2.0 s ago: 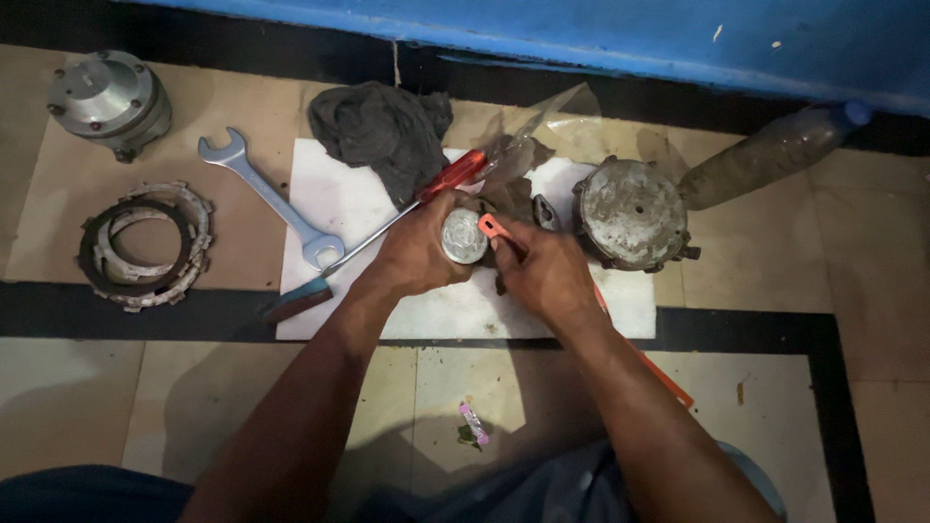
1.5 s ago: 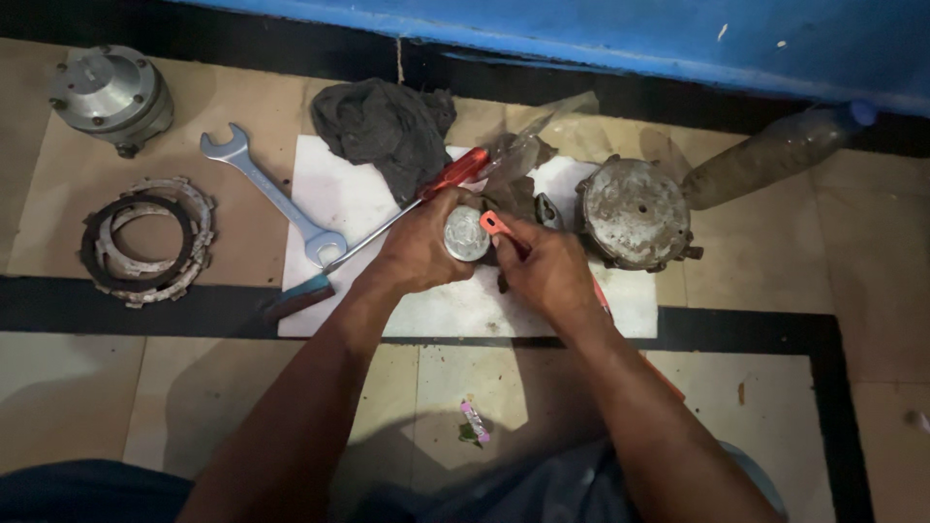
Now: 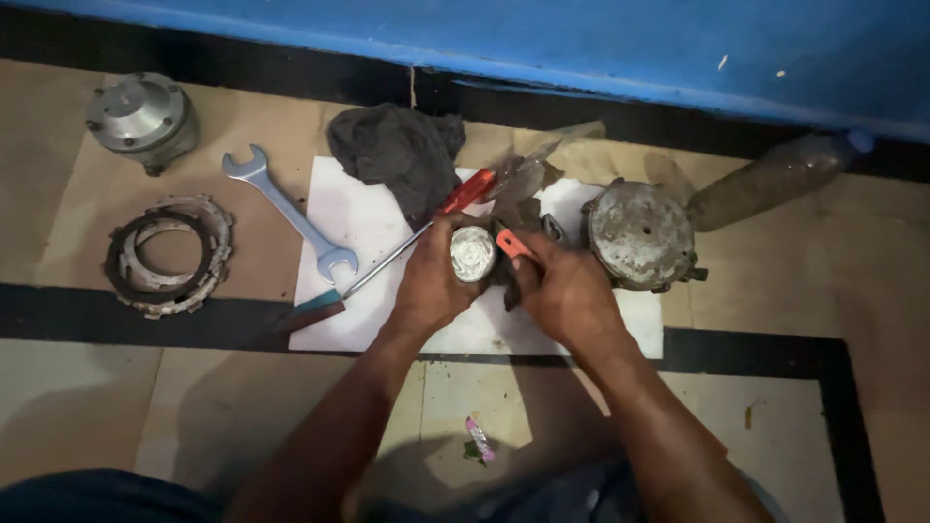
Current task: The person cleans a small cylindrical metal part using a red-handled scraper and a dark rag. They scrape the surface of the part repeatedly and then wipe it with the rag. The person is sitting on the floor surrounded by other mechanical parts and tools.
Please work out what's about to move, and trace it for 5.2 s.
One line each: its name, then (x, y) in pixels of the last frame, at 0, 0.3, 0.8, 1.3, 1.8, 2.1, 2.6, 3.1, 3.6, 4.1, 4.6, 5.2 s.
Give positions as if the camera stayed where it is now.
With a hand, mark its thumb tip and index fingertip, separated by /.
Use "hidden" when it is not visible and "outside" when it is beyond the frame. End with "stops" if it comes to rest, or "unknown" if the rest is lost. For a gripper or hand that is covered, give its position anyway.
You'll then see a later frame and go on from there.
orange-red hacksaw blade scraper: (607, 337) (602, 321) (605, 323) (605, 321) (622, 309) (617, 330) (624, 321) (629, 297) (622, 312) (590, 332) (586, 333) (596, 324)
left hand: (492, 272)/(470, 222) (494, 272)/(473, 220) (479, 288)/(473, 223) (476, 288)/(475, 222) (477, 284)/(475, 221) (476, 287)/(474, 225) (475, 287)/(475, 225) (478, 284)/(489, 229) (485, 277)/(466, 214) (497, 269)/(466, 217) (490, 282)/(477, 222) (490, 285)/(479, 222)
right hand: (516, 261)/(514, 233) (508, 259)/(502, 232) (510, 260)/(497, 235) (511, 259)/(505, 231) (513, 257)/(503, 229) (512, 264)/(513, 254) (510, 263)/(507, 241) (519, 260)/(501, 233) (519, 263)/(511, 245) (491, 264)/(496, 249) (502, 267)/(504, 258) (518, 253)/(521, 249)

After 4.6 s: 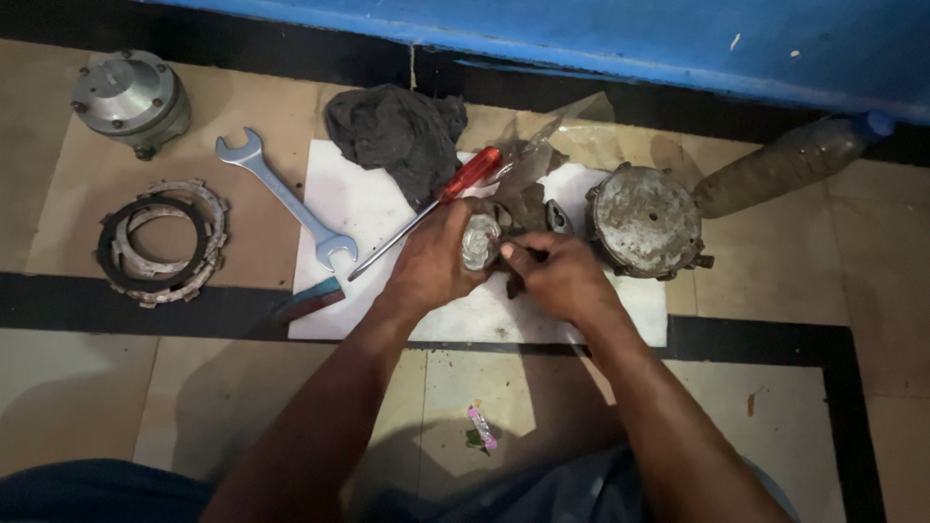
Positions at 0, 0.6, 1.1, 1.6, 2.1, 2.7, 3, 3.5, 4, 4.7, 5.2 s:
small cylindrical metal piston: (480, 241) (481, 241) (481, 237) (482, 238) (484, 233) (482, 237) (483, 237) (478, 239) (468, 231) (465, 226) (306, 146)
orange-red hacksaw blade scraper: (589, 323) (598, 313) (626, 303) (623, 304) (623, 300) (628, 312) (642, 300) (625, 323) (495, 246) (580, 318) (602, 263)
left hand: (491, 270)/(478, 209) (491, 273)/(480, 208) (480, 267)/(495, 198) (479, 266)/(495, 204) (479, 272)/(491, 200) (478, 268)/(501, 203) (475, 268)/(496, 204) (478, 269)/(494, 208) (496, 263)/(470, 197) (491, 263)/(460, 193) (306, 165)/(302, 106)
right hand: (504, 254)/(505, 246) (520, 240)/(523, 236) (514, 239)/(513, 225) (519, 237)/(519, 229) (513, 237)/(516, 225) (514, 244)/(517, 238) (513, 241)/(523, 237) (509, 250)/(515, 242) (494, 255)/(506, 242) (492, 270)/(495, 252) (602, 229)/(593, 218)

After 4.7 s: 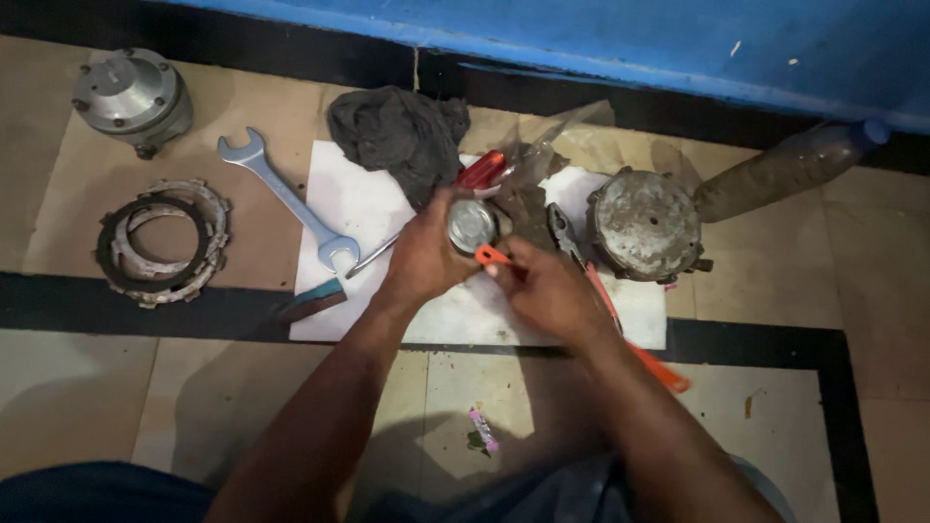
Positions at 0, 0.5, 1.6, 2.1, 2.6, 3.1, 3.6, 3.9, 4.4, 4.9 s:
small cylindrical metal piston: (471, 227) (319, 147) (459, 245) (462, 266) (477, 267) (465, 248) (460, 251) (465, 234) (462, 238) (458, 238)
orange-red hacksaw blade scraper: (584, 318) (607, 265) (617, 295) stops
small dark scrap of abrasive cloth: hidden hidden (446, 270) (482, 245) (491, 224) (457, 237) (453, 250) (453, 259) stops
left hand: (496, 263)/(466, 194) (321, 165)/(315, 108) (410, 222)/(458, 211) (423, 220)/(468, 209) (431, 221)/(472, 213) (438, 220)/(482, 210) (439, 221)/(476, 211) (419, 214)/(465, 209) (410, 205)/(464, 206) (422, 205)/(460, 201)
right hand: (497, 270)/(500, 253) (606, 231)/(597, 220) (481, 278)/(463, 260) (499, 261)/(476, 227) (509, 247)/(492, 221) (491, 266)/(462, 236) (486, 263)/(466, 247) (480, 273)/(450, 249) (464, 279)/(443, 250) (472, 273)/(463, 253)

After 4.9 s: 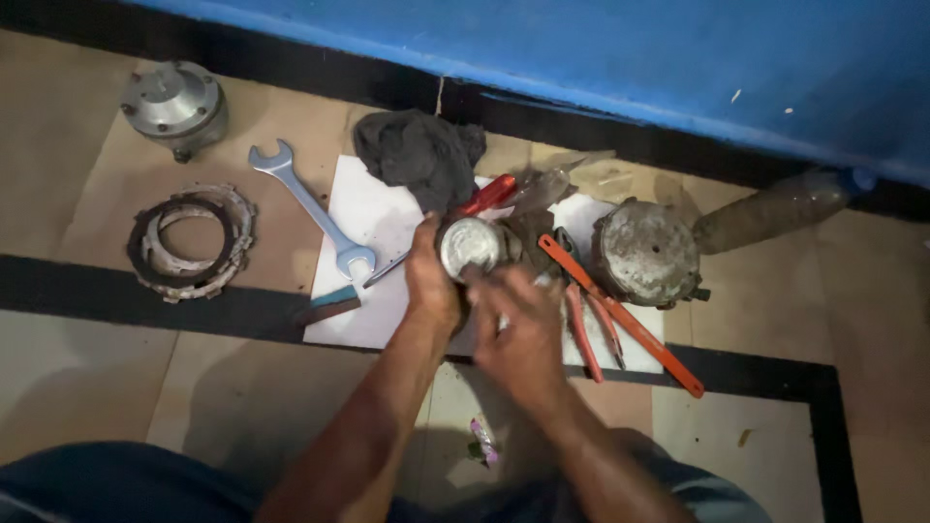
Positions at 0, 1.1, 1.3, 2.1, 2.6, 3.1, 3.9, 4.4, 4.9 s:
small cylindrical metal piston: (471, 250) (488, 261) (482, 266) (485, 262) (495, 251) (487, 251) (486, 258) (487, 255) (484, 244)
small dark scrap of abrasive cloth: (474, 273) (517, 241) (512, 245) (493, 258) (481, 267) (487, 276) (508, 256) (514, 237) (525, 267)
left hand: (438, 217)/(474, 215) (447, 227)/(483, 218) (461, 229)/(491, 229) (456, 224)/(495, 216) (476, 233)/(507, 241) (474, 218)/(509, 236) (444, 216)/(490, 210) (452, 211)/(500, 210) (451, 193)/(503, 205)
right hand: (486, 285)/(479, 265) (501, 270)/(498, 259) (492, 278)/(490, 262) (496, 268)/(487, 251) (489, 292)/(477, 267) (488, 296)/(480, 272) (511, 286)/(496, 268) (518, 280)/(507, 263) (531, 276)/(525, 268)

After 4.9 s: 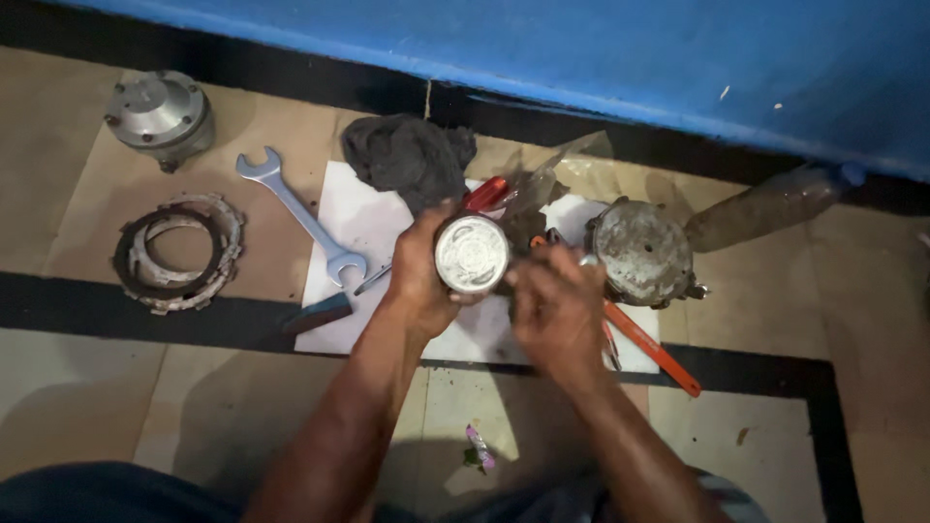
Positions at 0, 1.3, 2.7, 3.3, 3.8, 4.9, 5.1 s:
small cylindrical metal piston: (471, 254) (473, 266) (469, 264) (466, 274) (471, 273) stops
small dark scrap of abrasive cloth: (511, 276) (505, 278) (488, 259) (473, 286) (485, 277) (468, 292) (468, 289)
left hand: (437, 205)/(489, 215) (454, 220)/(495, 225) (427, 234)/(466, 219) (442, 230)/(482, 216) (444, 234)/(479, 222) (453, 236)/(485, 221) (454, 235)/(486, 229)
right hand: (517, 285)/(512, 277) (505, 292)/(499, 270) (495, 299)/(480, 281) (493, 298)/(475, 285) (466, 276)/(460, 259) (485, 286)/(475, 282) (490, 287)/(486, 278)

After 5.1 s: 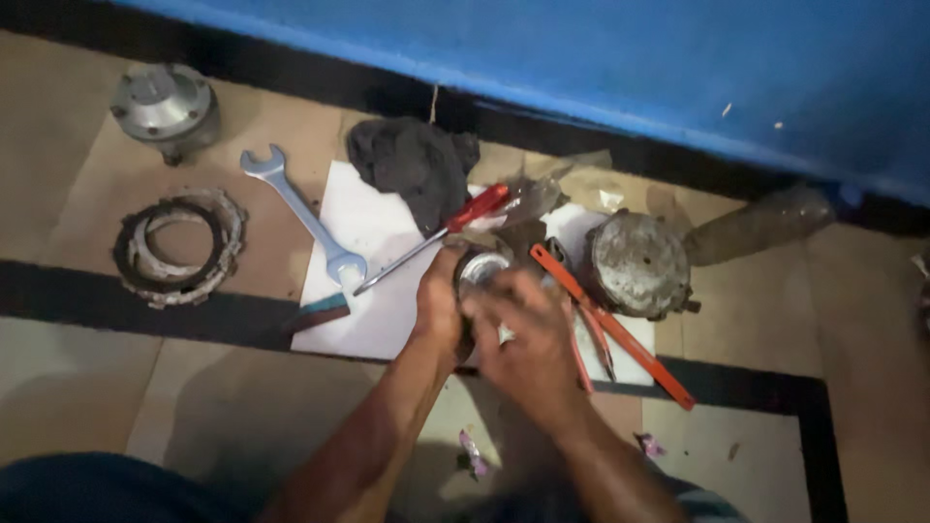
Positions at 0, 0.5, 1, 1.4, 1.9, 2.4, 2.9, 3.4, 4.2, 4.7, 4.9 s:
small cylindrical metal piston: (481, 273) (481, 272) (490, 280) (485, 280) (485, 275) (485, 275) (492, 290) (490, 279) (489, 274) (488, 275) (483, 279)
small dark scrap of abrasive cloth: (474, 291) (475, 289) (501, 267) (497, 271) (495, 261) (497, 264) (505, 254) (505, 245) hidden hidden hidden
left hand: (460, 236)/(493, 230) (457, 236)/(490, 226) (467, 242)/(491, 248) (465, 243)/(488, 249) (463, 239)/(482, 249) (462, 236)/(483, 249) (468, 256)/(493, 258) (462, 246)/(486, 249) (460, 246)/(486, 245) (459, 251)/(480, 260) (458, 249)/(480, 249)
right hand: (496, 289)/(493, 280) (482, 288)/(474, 268) (505, 279)/(508, 268) (503, 277)/(505, 269) (502, 277)/(499, 258) (503, 276)/(502, 264) (510, 261)/(509, 250) (508, 262)/(508, 252) (505, 264)/(503, 264) (516, 268)/(511, 259) (508, 266)/(504, 257)

